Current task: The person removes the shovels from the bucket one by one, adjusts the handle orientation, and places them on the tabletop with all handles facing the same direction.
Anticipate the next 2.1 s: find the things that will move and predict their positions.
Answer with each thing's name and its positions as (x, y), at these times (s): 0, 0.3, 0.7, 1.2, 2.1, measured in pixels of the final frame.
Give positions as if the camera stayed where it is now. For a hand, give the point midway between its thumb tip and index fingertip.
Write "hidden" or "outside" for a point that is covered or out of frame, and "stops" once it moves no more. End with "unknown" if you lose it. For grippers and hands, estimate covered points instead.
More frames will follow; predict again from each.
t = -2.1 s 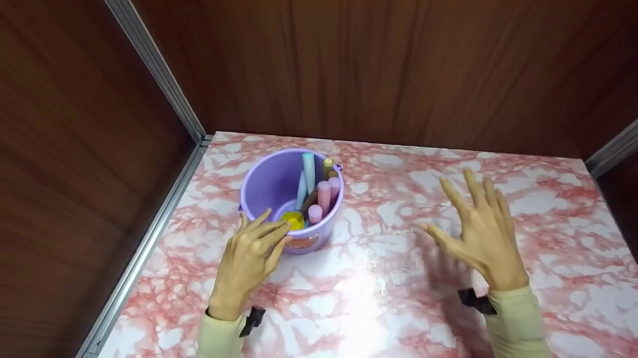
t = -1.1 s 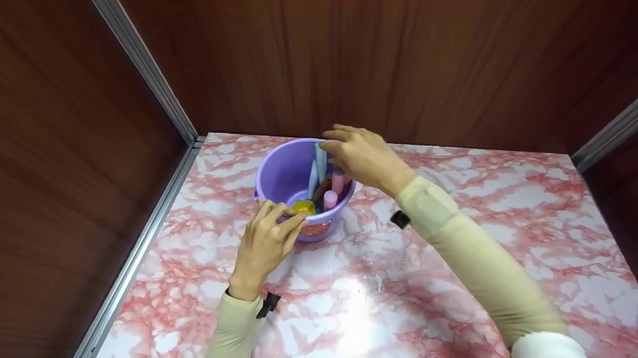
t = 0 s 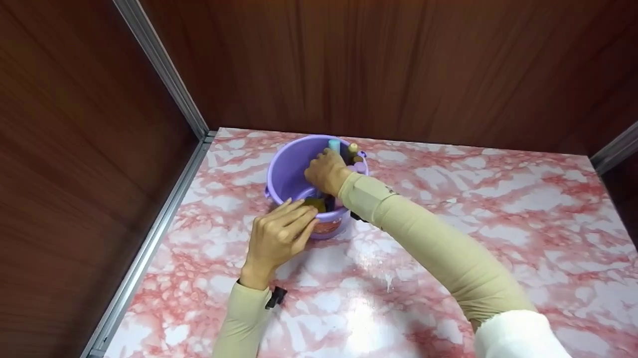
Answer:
light blue pointed shovel: hidden hidden hidden (312, 189) (323, 157)
right hand: (323, 176) (324, 176) (325, 174) (321, 170) (347, 133)

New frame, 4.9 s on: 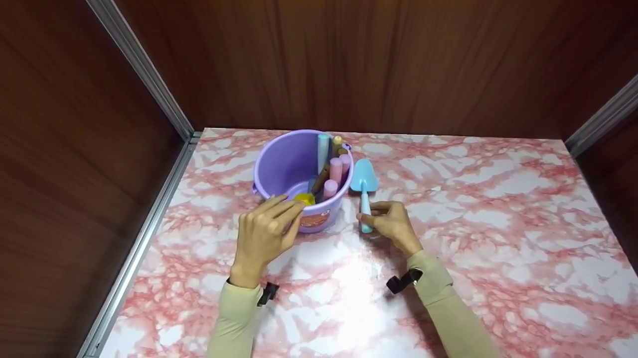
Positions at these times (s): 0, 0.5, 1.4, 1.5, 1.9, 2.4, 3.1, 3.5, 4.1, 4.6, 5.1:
light blue pointed shovel: (364, 193) (361, 198) (361, 203) (356, 214) stops
light blue rounded shovel: (322, 157) (322, 157) (322, 157) (322, 157) (322, 157) (322, 157) (320, 151) (320, 148) (312, 161) (309, 143) (308, 125)
right hand: (366, 209) (365, 213) (368, 211) (369, 206) (368, 166) (325, 142) (314, 162) (317, 165) (313, 154) (314, 131) (329, 111)

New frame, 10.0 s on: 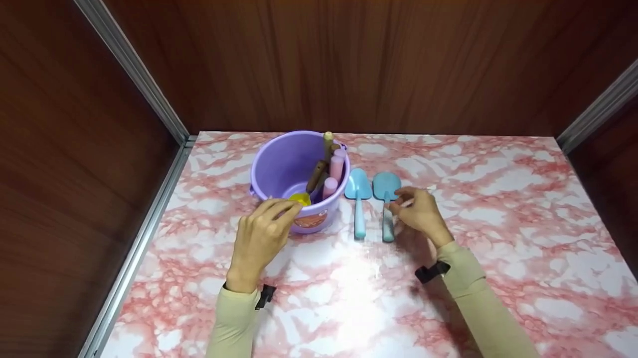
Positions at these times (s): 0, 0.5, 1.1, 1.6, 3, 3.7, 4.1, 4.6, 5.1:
yellow shovel with wooden handle: (307, 193) (307, 193) (307, 193) (302, 195) (299, 179) (318, 144) (356, 130) (383, 137) (408, 154)
right hand: (395, 195) (373, 151) (296, 153) (307, 179) (303, 154) (354, 133) (391, 140) (410, 160) (419, 176)

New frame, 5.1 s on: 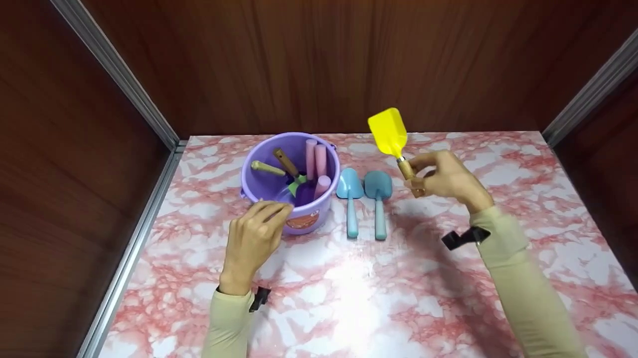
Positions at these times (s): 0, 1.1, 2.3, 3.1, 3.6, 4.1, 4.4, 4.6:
yellow shovel with wooden handle: (397, 151) (409, 191) (407, 200) (404, 179) stops
purple shovel with pink handle: (310, 173) (310, 173) (310, 173) (310, 173) (310, 173) (310, 173) (310, 173) (299, 183)
right hand: (409, 173) (415, 203) (414, 211) (410, 180) (368, 142) (314, 148) (311, 159) (311, 167)

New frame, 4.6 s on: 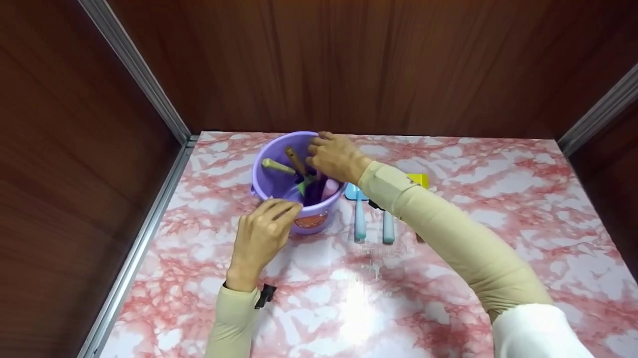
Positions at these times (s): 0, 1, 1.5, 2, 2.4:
purple shovel with pink handle: (317, 182) (312, 184) (313, 177) (312, 164) (312, 154)
right hand: (321, 166) (317, 170) (320, 163) (322, 146) (329, 134)

